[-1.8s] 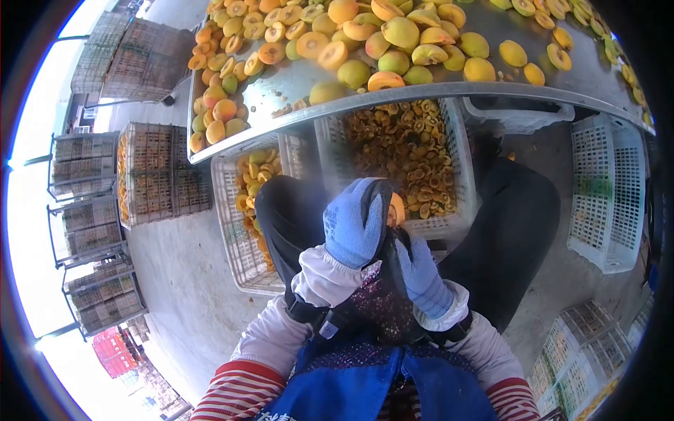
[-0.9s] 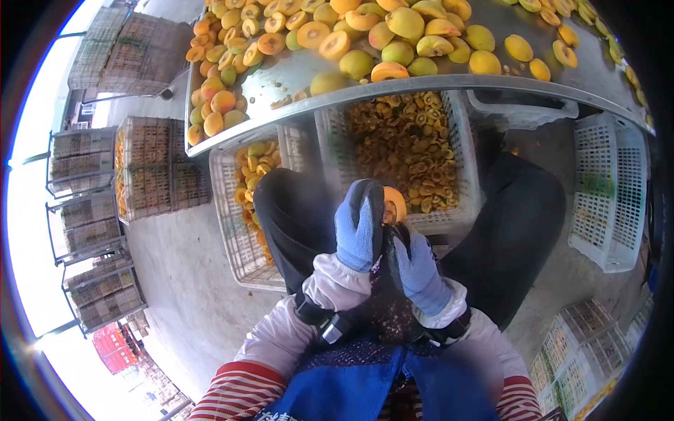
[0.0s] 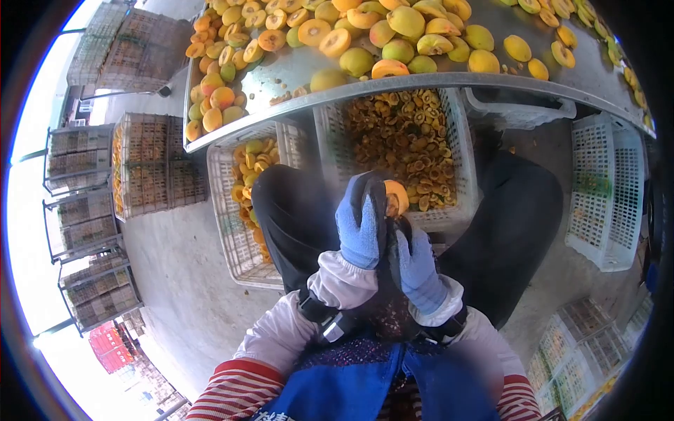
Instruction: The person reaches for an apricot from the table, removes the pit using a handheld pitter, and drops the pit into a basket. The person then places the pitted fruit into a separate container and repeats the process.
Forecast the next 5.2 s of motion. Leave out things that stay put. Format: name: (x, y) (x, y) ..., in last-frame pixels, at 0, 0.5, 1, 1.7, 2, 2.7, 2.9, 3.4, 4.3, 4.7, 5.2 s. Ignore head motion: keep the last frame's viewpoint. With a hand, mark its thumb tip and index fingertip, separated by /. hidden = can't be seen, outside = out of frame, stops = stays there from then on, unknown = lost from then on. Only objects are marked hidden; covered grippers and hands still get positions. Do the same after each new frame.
metal handheld pitter: (393, 218) hidden hidden (374, 221) (376, 227) (368, 251) (365, 246) (377, 222) (405, 167) (383, 198) (387, 206)
orange apricot half: (394, 199) (387, 198) (384, 192) (362, 208) (369, 213) (380, 217) (372, 222) hidden hidden hidden hidden
yellow-green apricot half: (327, 81) (327, 81) (327, 81) (327, 81) (327, 81) (327, 81) (327, 81) (327, 81) (365, 159) (378, 190) (377, 194)
apricot pit with pulp: hidden hidden hidden hidden hidden hidden hidden (374, 205) (416, 151) hidden hidden
left hand: (376, 190)/(377, 178) (384, 194)/(377, 177) (376, 196)/(370, 172) (343, 196)/(351, 182) (353, 206)/(356, 186) (373, 219)/(379, 194) (359, 205)/(379, 203) (233, 181)/(221, 180) (363, 179)/(360, 132) (366, 174)/(362, 164) (367, 192)/(365, 170)
right hand: (390, 238)/(398, 215) (399, 240)/(400, 223) (402, 228)/(408, 209) (373, 241)/(381, 216) (376, 248)/(384, 219) (381, 236)/(372, 270) (377, 236)/(370, 270) (387, 218)/(368, 237) (416, 174)/(391, 195) (386, 218)/(394, 201) (385, 237)/(394, 212)

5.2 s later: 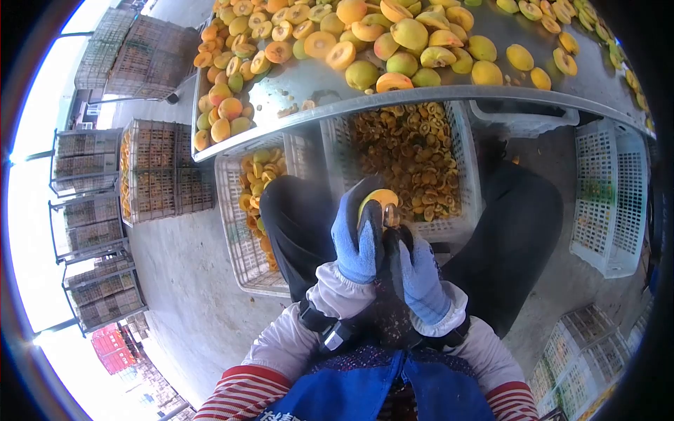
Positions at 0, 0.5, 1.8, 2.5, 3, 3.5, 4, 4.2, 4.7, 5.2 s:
metal handheld pitter: (391, 219) (395, 234) (419, 191) (391, 223) (396, 224) (376, 233) (399, 225) (392, 211) (366, 241) (420, 198)
orange apricot half: (340, 56) (340, 56) (385, 100) (389, 205) (399, 212) (377, 219) (361, 216) (312, 213) (369, 253) (233, 204)
left hand: (371, 206)/(369, 184) (385, 209)/(392, 194) (390, 109)/(379, 92) (378, 197)/(379, 184) (384, 197)/(398, 191) (377, 203)/(395, 202) (338, 196)/(362, 198) (284, 190)/(310, 182) (374, 239)/(379, 234) (235, 201)/(229, 194)
right hand: (389, 249)/(398, 224) (400, 250)/(379, 260) (434, 188)/(409, 208) (390, 246)/(394, 228) (408, 227)/(402, 252) (386, 231)/(377, 262) (408, 219)/(393, 235) (405, 220)/(386, 240) (374, 250)/(377, 221) (408, 216)/(405, 213)

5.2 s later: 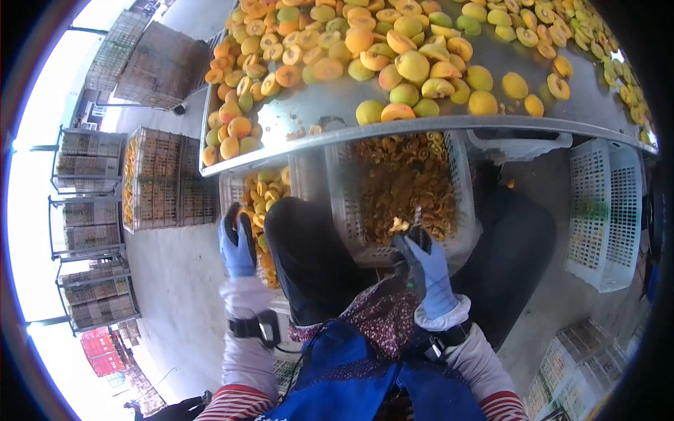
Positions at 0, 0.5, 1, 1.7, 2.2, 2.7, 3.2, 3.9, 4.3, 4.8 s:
metal handheld pitter: (417, 221) (411, 214) (419, 203) (400, 224) (398, 245) (402, 247) (394, 263) (392, 236) (408, 220) (416, 216)
green-skinned apricot half: (370, 113) (375, 111) (407, 182) (395, 219) (398, 233) (399, 239) (398, 240) hidden hidden hidden
deep orange apricot half: (398, 113) (398, 113) (398, 113) (398, 113) (398, 113) (398, 113) (398, 113) (398, 113) (383, 102) (372, 213)
apricot pit with pulp: hidden hidden hidden hidden hidden hidden hidden (387, 226) (406, 211) hidden
left hand: (243, 217)/(237, 210) (374, 120)/(361, 98) (399, 190)/(402, 158) (384, 207)/(387, 198) (395, 217)/(399, 216) (400, 225)/(401, 222) (393, 224)/(409, 226) (293, 156)/(286, 146) (388, 103)/(377, 89) (368, 200)/(366, 196)
right hand: (405, 238)/(403, 235) (399, 229)/(397, 228) (419, 218)/(412, 213) (400, 254)/(413, 231) (392, 272)/(395, 255) (405, 257)/(388, 275) (404, 252)/(398, 280) (399, 239)/(382, 256) (413, 228)/(393, 245) (408, 230)/(402, 232)

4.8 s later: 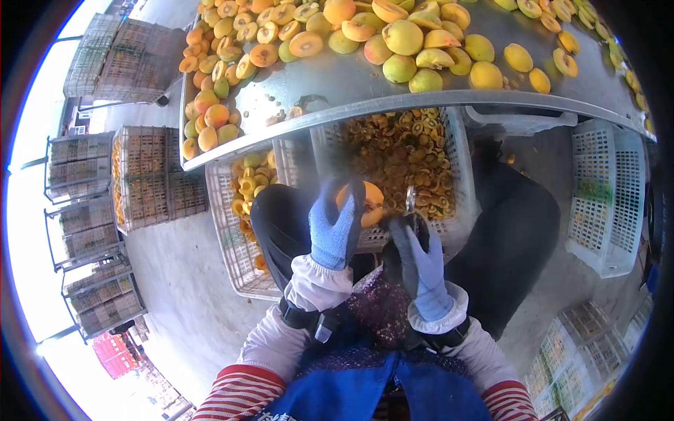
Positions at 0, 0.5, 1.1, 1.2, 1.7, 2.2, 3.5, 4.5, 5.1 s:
metal handheld pitter: (411, 206) (411, 221) (389, 233) (390, 234) (393, 249) (366, 268) (395, 205) (401, 218) (387, 236)
deep orange apricot half: (361, 203) (379, 219) (387, 223) (389, 224) (399, 235) (373, 248) hidden hidden hidden
orange apricot half: hidden hidden hidden hidden hidden hidden hidden (371, 223) (385, 224)
left hand: (356, 190)/(353, 184) (366, 210)/(373, 203) (364, 217)/(375, 201) (370, 219)/(377, 201) (391, 221)/(402, 216) (369, 232)/(383, 230) (413, 26)/(400, 17) (352, 209)/(358, 197) (362, 214)/(375, 203)
right hand: (403, 223)/(395, 224) (393, 246)/(395, 234) (388, 256)/(399, 230) (390, 262)/(401, 235) (402, 259)/(376, 284) (381, 256)/(380, 293) (400, 209)/(380, 225) (392, 238)/(390, 229) (387, 261)/(399, 236)

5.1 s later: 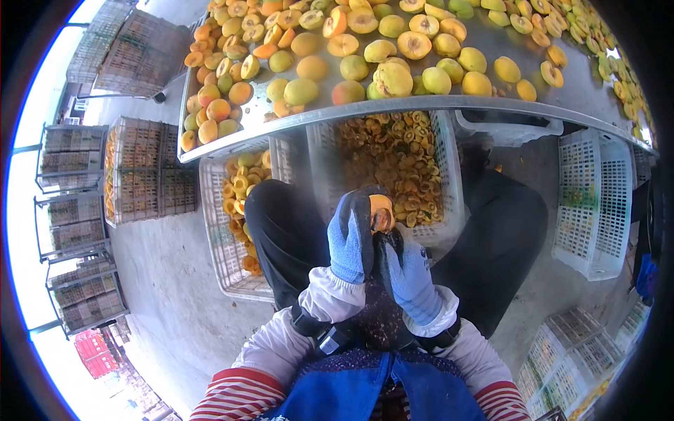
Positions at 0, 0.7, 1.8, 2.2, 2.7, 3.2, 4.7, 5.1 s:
metal handheld pitter: (381, 226) (383, 240) (390, 199) (394, 188) (378, 218) (381, 231) (378, 241) (382, 247)
yellow-green apricot half: (301, 92) (301, 92) (304, 83) (356, 189) (376, 208) (384, 216) (378, 222) (382, 224)
left hand: (359, 202)/(371, 194) (382, 211)/(382, 196) (306, 95)/(305, 64) (355, 176)/(355, 171) (362, 193)/(366, 184) (377, 204)/(379, 193) (380, 228)/(379, 213) (390, 221)/(395, 214)
right hand: (381, 249)/(392, 227) (389, 250)/(368, 265) (396, 207)/(375, 221) (394, 201)/(377, 215) (376, 243)/(386, 219) (374, 260)/(367, 252) (387, 239)/(372, 269) (390, 244)/(379, 271)

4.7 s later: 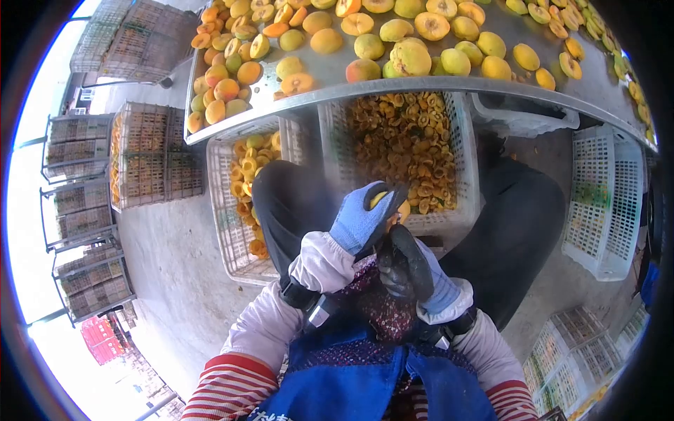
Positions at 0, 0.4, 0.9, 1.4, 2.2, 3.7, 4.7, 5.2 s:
metal handheld pitter: (394, 225) (398, 232) (391, 235) (392, 213) (430, 179) (395, 247) (400, 207) (411, 186)
orange apricot half: (297, 84) (297, 84) (297, 84) (297, 84) (397, 193) (390, 219) hidden hidden
yellow apricot half: (290, 68) (290, 68) (290, 68) (290, 68) (290, 68) (290, 68) (290, 68) (332, 62)
left hand: (396, 212)/(394, 196) (407, 205)/(412, 198) (370, 186)/(384, 192) (248, 152)/(227, 145) (397, 202)/(396, 168) (398, 213)/(408, 203) (256, 124)/(217, 113) (343, 65)/(332, 54)
right hand: (403, 224)/(386, 255) (406, 229)/(395, 258) (404, 226)/(397, 258) (404, 216)/(387, 244) (407, 202)/(399, 193) (405, 237)/(400, 266) (411, 209)/(387, 225) (416, 196)/(395, 211)

